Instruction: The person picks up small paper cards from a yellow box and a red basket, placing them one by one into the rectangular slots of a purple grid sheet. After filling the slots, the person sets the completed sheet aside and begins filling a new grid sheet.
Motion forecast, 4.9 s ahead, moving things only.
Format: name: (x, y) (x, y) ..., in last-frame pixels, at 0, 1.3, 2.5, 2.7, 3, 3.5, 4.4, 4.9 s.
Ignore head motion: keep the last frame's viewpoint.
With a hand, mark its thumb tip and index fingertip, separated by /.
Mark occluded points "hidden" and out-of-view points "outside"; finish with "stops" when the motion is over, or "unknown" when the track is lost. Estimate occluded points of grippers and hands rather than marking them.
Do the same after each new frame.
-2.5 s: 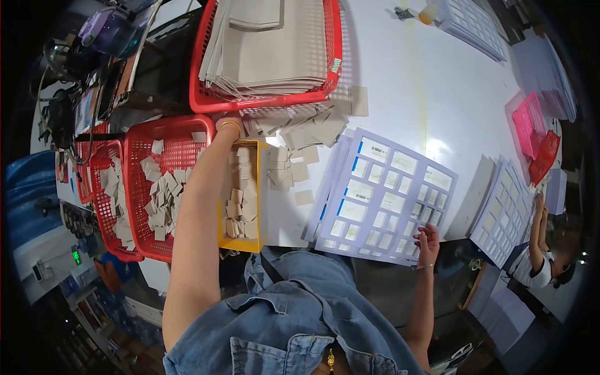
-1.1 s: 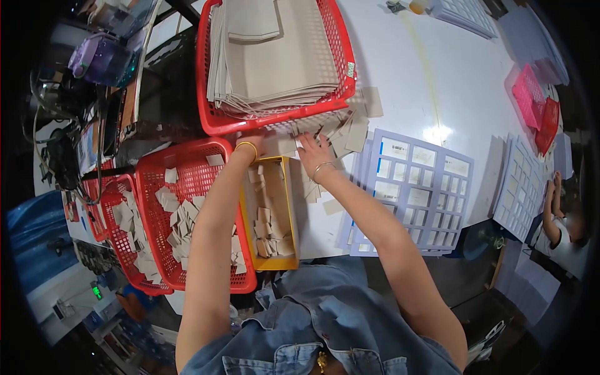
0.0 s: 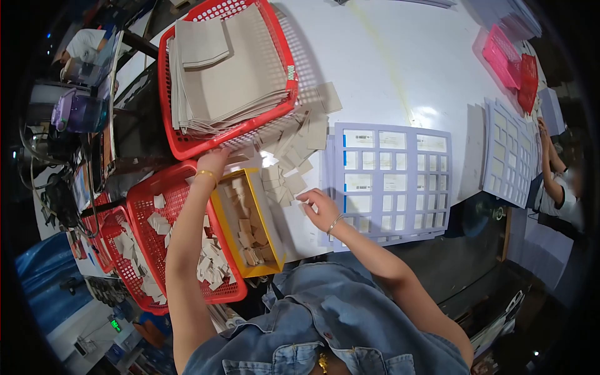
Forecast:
large beige card: (329, 97) (329, 97) (360, 94) (363, 170) (357, 149) (361, 138) stops
large beige card: hidden hidden (371, 99) (379, 164) (400, 156) (393, 140) stops
left hand: (221, 160)/(225, 155) (344, 213)/(340, 191) (336, 195)/(331, 177) (348, 173)/(348, 166) (344, 149)/(342, 145) (349, 136)/(348, 129) (307, 212)/(303, 201) (310, 210)/(306, 206)
right hand: (305, 206)/(299, 198) (444, 148)/(446, 142) (374, 96)/(376, 97) (382, 164)/(382, 163) (409, 154)/(411, 147) (404, 138)/(405, 131) (305, 183)/(299, 177) (310, 182)/(310, 178)

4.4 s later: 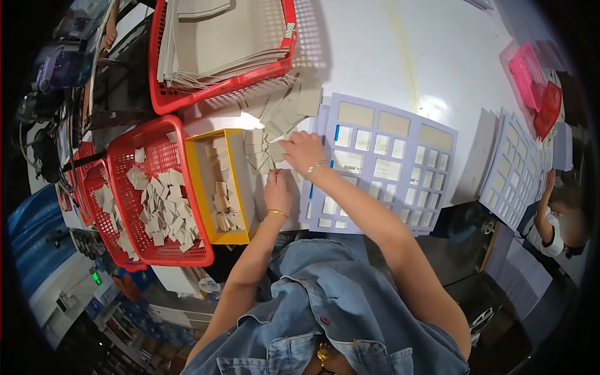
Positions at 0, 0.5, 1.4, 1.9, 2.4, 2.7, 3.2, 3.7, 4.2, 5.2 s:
small beige card: hidden (286, 180) (344, 137) stops
small beige card: (277, 150) (288, 152) (362, 140) stops
small beige card: hidden hidden hidden hidden hidden hidden (365, 151) (383, 144) stops
left hand: (287, 184)/(284, 172) (289, 183)/(285, 178) (341, 131)/(344, 126) (328, 146)/(335, 139) (278, 164)/(280, 153) (277, 169)/(280, 162) (356, 150)/(355, 144) (380, 136)/(382, 134) (380, 135)/(382, 135) (321, 170)/(328, 162)
right hand: (289, 153)/(283, 146) (294, 152)/(295, 148) (367, 135)/(365, 131) (354, 139)/(354, 136) (299, 153)/(298, 152) (297, 150)/(295, 148) (403, 152)/(404, 144) (407, 145)/(405, 142) (402, 151)/(403, 146) (393, 194)/(393, 186)

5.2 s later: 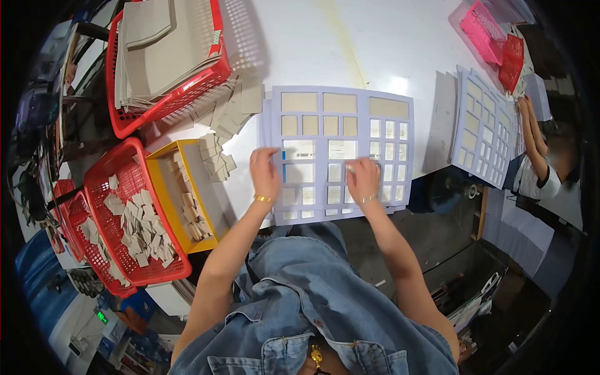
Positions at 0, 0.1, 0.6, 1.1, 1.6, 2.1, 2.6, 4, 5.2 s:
large beige card: hidden hidden hidden (227, 109) (239, 120) (300, 173) stops
large beige card: (251, 99) (251, 99) (251, 99) (247, 100) (268, 106) (348, 149) (302, 149) stops
left hand: (270, 162)/(275, 151) (260, 187)/(258, 176) (238, 182)/(230, 170) (233, 121)/(226, 107) (230, 127)/(227, 124) (288, 170)/(288, 165) (286, 183)/(290, 173) (209, 208)/(205, 205) (201, 214)/(195, 211)
right hand: (351, 172)/(348, 164) (343, 198)/(340, 192) (271, 169)/(268, 162) (255, 109)/(248, 86) (276, 103)/(279, 87) (357, 156)/(364, 147) (315, 148)/(315, 140) (190, 189)/(190, 187) (221, 170)/(223, 163)

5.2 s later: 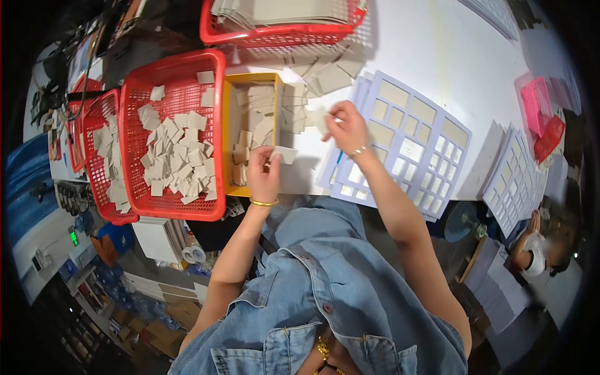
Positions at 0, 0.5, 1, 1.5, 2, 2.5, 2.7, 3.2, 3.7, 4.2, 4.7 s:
purple grid sheet: (407, 149) (407, 149) (407, 149) (407, 149) (412, 152) (437, 174) (476, 187) (516, 190) (520, 194) stops
long beige card: (456, 133) (456, 133) (456, 133) (456, 133) (454, 133) (456, 126) (492, 124) hidden hidden hidden hidden
large beige card: (394, 94) (394, 94) (394, 94) (394, 94) (396, 92) (391, 124) (425, 143) hidden hidden hidden hidden
large beige card: (423, 111) (423, 111) (423, 111) (423, 111) (424, 110) (422, 123) (456, 134) hidden hidden hidden hidden
small beige card: (380, 110) (380, 110) (380, 110) (380, 110) (383, 107) (387, 145) (428, 173) hidden hidden hidden hidden
small beige card: (396, 118) (396, 118) (396, 118) (396, 118) (398, 116) (404, 144) (444, 166) hidden hidden hidden hidden
small beige card: (410, 126) (410, 126) (410, 126) (410, 126) (413, 125) (420, 143) (460, 160) hidden hidden hidden hidden
small beige card: (424, 134) (424, 134) (424, 134) (424, 134) (425, 133) (434, 143) (474, 155) hidden hidden hidden hidden
large beige card: (377, 155) (377, 155) (377, 155) (377, 155) (377, 156) (402, 194) (451, 224) hidden hidden hidden hidden
large beige card: (381, 133) (381, 133) (381, 133) (381, 133) (383, 133) (399, 167) (444, 196) hidden hidden hidden hidden
small beige card: (284, 155) (358, 173) (360, 174) (359, 173) (363, 178) (398, 222) (449, 254) hidden hidden hidden hidden
small beige card: (320, 121) (377, 181) (373, 178) (374, 179) (379, 182) (414, 219) (463, 247) hidden hidden hidden hidden
long beige card: hidden hidden hidden hidden hidden hidden hidden hidden hidden (327, 73) (457, 136)
left hand: (278, 155)/(272, 149) (355, 169)/(359, 165) (357, 169)/(361, 165) (342, 174)/(346, 162) (340, 181)/(348, 179) (335, 172)/(345, 166) (336, 172)/(346, 165) (299, 71)/(302, 71) (267, 68)/(276, 51) (320, 78)/(323, 66) (368, 143)/(376, 122)
right hand: (326, 119)/(329, 114) (382, 181)/(384, 176) (374, 177)/(376, 172) (384, 196)/(385, 188) (376, 206)/(380, 198) (445, 225)/(449, 225) (491, 244)/(494, 236) (498, 231)/(491, 231) (461, 210)/(462, 206) (401, 155)/(405, 141) (468, 147)/(467, 144)

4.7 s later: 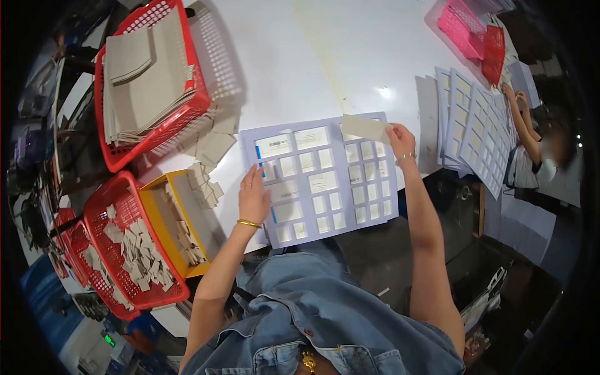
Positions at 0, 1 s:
right hand: (387, 129)/(387, 125) (279, 95)/(284, 91)

